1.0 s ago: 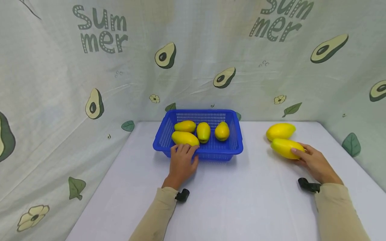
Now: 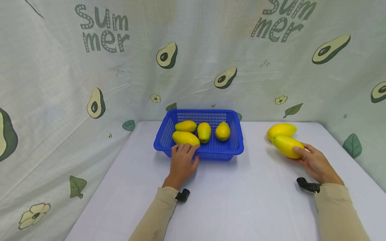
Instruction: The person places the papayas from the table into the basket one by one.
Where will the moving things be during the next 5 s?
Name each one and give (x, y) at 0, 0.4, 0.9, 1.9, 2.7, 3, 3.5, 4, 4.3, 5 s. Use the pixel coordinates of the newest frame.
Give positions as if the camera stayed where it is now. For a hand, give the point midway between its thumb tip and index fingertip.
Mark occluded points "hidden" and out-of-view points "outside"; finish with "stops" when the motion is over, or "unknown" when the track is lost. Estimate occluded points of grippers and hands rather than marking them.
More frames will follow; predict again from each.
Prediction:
yellow papaya: (288, 147) (287, 145) (286, 143) (280, 132) (272, 124) (266, 121) (255, 118) (246, 117) (244, 117) (235, 119)
right hand: (298, 146) (296, 145) (295, 143) (291, 130) (281, 122) (273, 118) (261, 115) (252, 114) (250, 113) (241, 115)

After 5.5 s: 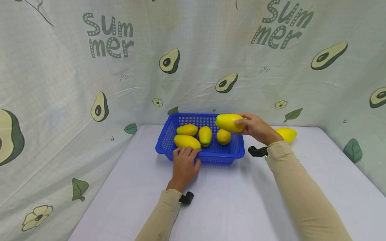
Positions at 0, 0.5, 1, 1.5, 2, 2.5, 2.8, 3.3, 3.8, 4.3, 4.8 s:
yellow papaya: (231, 123) (228, 124) (225, 125) (219, 130) (215, 132) (214, 131) (216, 150) stops
right hand: (235, 120) (232, 121) (228, 122) (222, 126) (219, 128) (218, 126) (226, 124) (248, 121) (270, 122) (289, 123) (304, 125)

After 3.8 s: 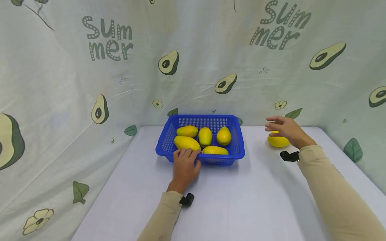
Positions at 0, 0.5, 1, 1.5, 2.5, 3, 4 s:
right hand: (269, 122) (289, 123) (303, 125) (306, 129) (294, 131) unknown

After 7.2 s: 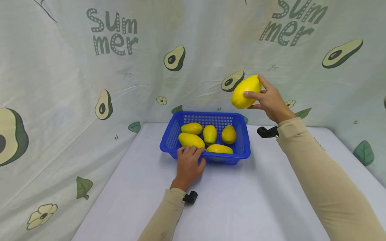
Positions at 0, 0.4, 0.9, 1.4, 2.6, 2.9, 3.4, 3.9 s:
yellow papaya: (246, 92) (238, 91) (234, 90) (231, 94) (223, 111) (201, 138) stops
right hand: (254, 81) (246, 80) (240, 80) (235, 83) (233, 87) (234, 92) (229, 101) (240, 104)

